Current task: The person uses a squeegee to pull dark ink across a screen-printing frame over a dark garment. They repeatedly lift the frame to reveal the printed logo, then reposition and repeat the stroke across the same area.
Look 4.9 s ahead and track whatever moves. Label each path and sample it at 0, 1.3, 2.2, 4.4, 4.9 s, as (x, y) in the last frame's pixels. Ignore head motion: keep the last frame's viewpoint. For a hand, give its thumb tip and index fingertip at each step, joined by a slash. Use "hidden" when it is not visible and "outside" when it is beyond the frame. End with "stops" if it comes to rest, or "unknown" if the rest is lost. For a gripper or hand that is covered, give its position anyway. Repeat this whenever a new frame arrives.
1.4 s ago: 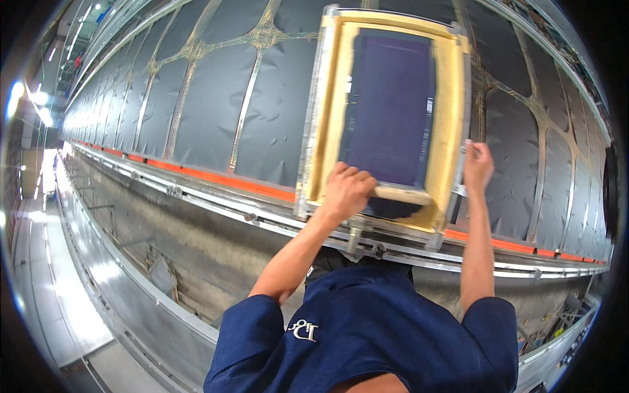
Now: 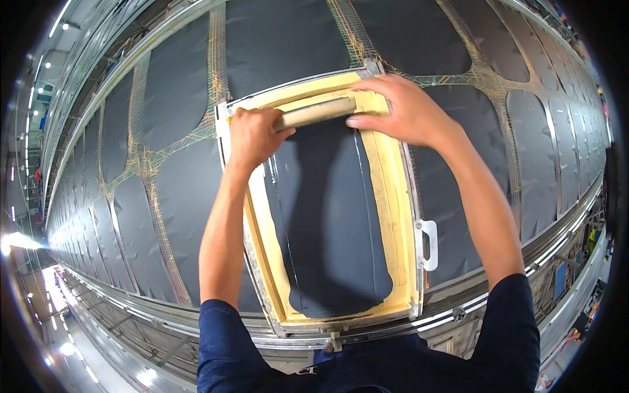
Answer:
yellow-taped screen-printing frame: (325, 196) (325, 196) (325, 196) (234, 220) (229, 220)
wooden-handled squeegee: (307, 114) (339, 250) (313, 115) (204, 222) (189, 130)
left hand: (288, 129)/(281, 121) (319, 258)/(311, 253) (297, 139)/(289, 119) (188, 226)/(189, 221) (181, 149)/(179, 132)
right hand: (358, 123)/(363, 92) (361, 250)/(367, 243) (339, 129)/(342, 115) (287, 240)/(301, 232) (201, 140)/(206, 122)

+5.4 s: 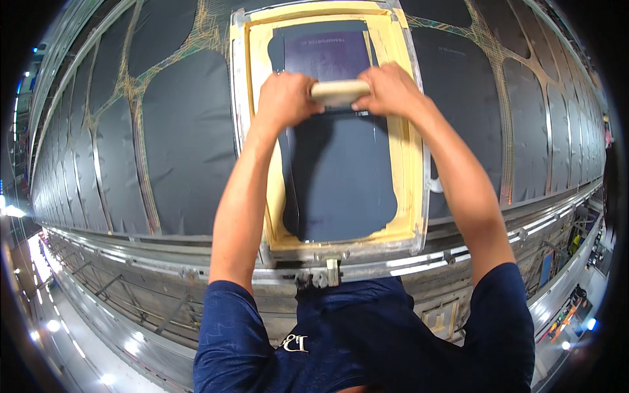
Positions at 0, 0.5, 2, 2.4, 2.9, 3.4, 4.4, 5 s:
yellow-taped screen-printing frame: (332, 123) (332, 123) (332, 123) (341, 117) (226, 117) (219, 132) (215, 138) (215, 138)
wooden-handled squeegee: (339, 91) (348, 184) (348, 210) (350, 220) (216, 214) (208, 243) (187, 42) (204, 177)
left hand: (320, 109)/(315, 92) (329, 190)/(322, 180) (331, 219)/(325, 208) (319, 223)/(321, 217) (209, 221)/(203, 216) (191, 245)/(192, 237) (175, 64)/(175, 49) (190, 187)/(185, 177)
right hand: (361, 107)/(369, 94) (369, 184)/(377, 176) (375, 201)/(384, 173) (448, 124)/(444, 131) (304, 129)/(309, 128) (276, 133)/(285, 131) (202, 49)/(209, 35) (223, 181)/(223, 174)

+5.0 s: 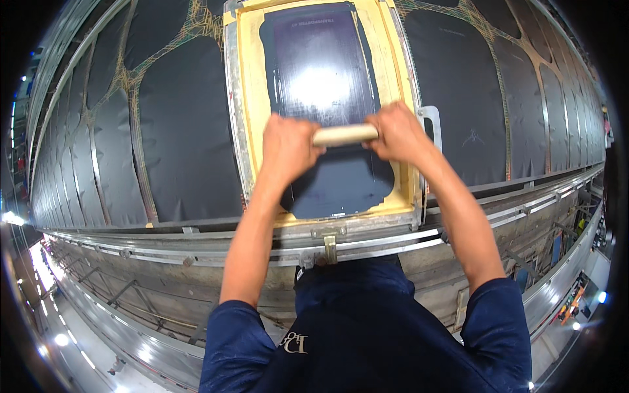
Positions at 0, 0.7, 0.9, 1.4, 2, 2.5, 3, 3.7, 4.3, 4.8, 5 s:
yellow-taped screen-printing frame: (325, 106) (325, 106) (325, 106) (325, 106) (325, 106) (316, 96) (200, 125) (199, 130) stops
wooden-handled squeegee: (343, 136) (311, 10) outside (323, 40) (346, 184) (331, 198) (193, 209) (189, 155) (176, 50) (194, 210) (190, 219)
left hand: (319, 150)/(313, 137) (289, 28)/(286, 11) (290, 7)/outside (302, 57)/(297, 42) (319, 193)/(318, 181) (298, 208)/(301, 193) (183, 218)/(181, 209) (173, 168)/(173, 151) (168, 64)/(165, 55) (176, 217)/(178, 202) (175, 230)/(177, 216)
right hand: (367, 140)/(370, 132) (338, 23)/(339, 12) (333, 3)/outside (349, 51)/(349, 41) (414, 118)/(421, 103) (423, 90)/(426, 91) (262, 118)/(269, 113) (270, 128)/(278, 123) (406, 236)/(410, 231) (396, 223)/(397, 222) (395, 228)/(396, 229)

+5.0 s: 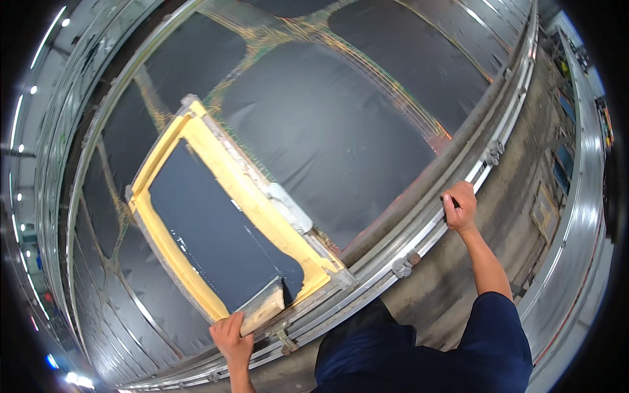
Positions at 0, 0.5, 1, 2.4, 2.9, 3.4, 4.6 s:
wooden-handled squeegee: (255, 312) (247, 326) (252, 330) (235, 281) (205, 299) (231, 265) (185, 190)
left hand: (246, 330)/(241, 315) (244, 335)/(233, 322) (242, 337)/(236, 318) (236, 302)/(230, 298) (221, 310)/(215, 311) (227, 279)/(220, 275) (183, 215)/(174, 206)
right hand: (445, 196)/(445, 196) (451, 206)/(453, 206) (453, 209)/(455, 208) (446, 183)/(449, 185) (445, 182)/(449, 185) (373, 167)/(371, 159) (205, 183)/(203, 172)

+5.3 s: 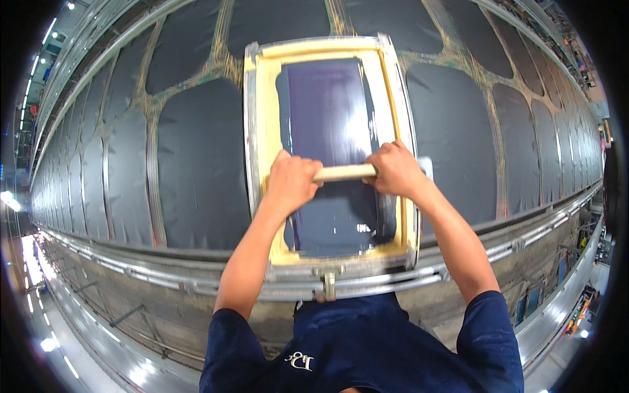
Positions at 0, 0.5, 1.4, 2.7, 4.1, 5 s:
yellow-taped screen-printing frame: (331, 152) (331, 152) (331, 152) (224, 157) (229, 164) (229, 164)
wooden-handled squeegee: (342, 173) (329, 42) (347, 229) (216, 263) (202, 101) (197, 95)
left hand: (319, 181)/(315, 176) (309, 55)/(306, 43) (325, 234)/(327, 224) (199, 265)/(201, 255) (191, 119)/(190, 104) (186, 110)/(182, 98)
right hand: (370, 178)/(373, 169) (352, 53)/(352, 44) (383, 211)/(385, 194) (282, 156)/(290, 158) (220, 109)/(225, 97) (213, 102)/(218, 92)

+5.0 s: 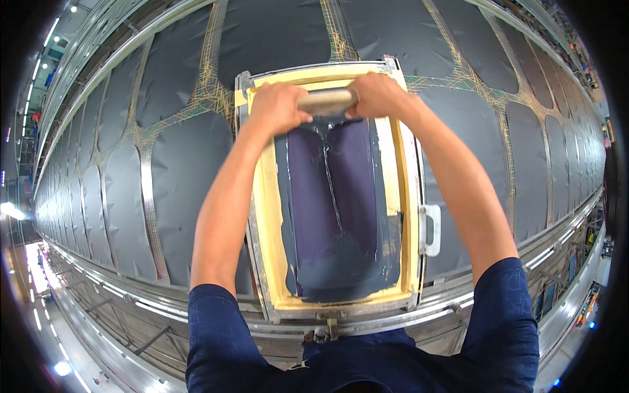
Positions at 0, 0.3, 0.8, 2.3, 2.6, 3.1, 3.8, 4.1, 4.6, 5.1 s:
yellow-taped screen-printing frame: (332, 187) (332, 187) (332, 187) (225, 183) (233, 189) (224, 196) stops
wooden-handled squeegee: (325, 101) (324, 65) (340, 176) (215, 298) (211, 273) (188, 128) (196, 151) (209, 252) (192, 160) (194, 99)
left hand: (308, 118)/(301, 102) (310, 83)/(305, 63) (323, 195)/(315, 182) (198, 299)/(199, 293) (193, 275)/(194, 268) (178, 138)/(178, 129) (185, 168)/(184, 153) (197, 255)/(193, 250) (183, 173)/(178, 164) (183, 120)/(183, 108)
right hand: (351, 115)/(354, 102) (352, 78)/(350, 64) (363, 187)/(368, 173) (281, 198)/(290, 199) (283, 202)/(292, 203) (200, 137)/(206, 111) (210, 162)/(218, 150) (225, 256)/(226, 251) (207, 167)/(212, 156) (209, 108)/(215, 95)

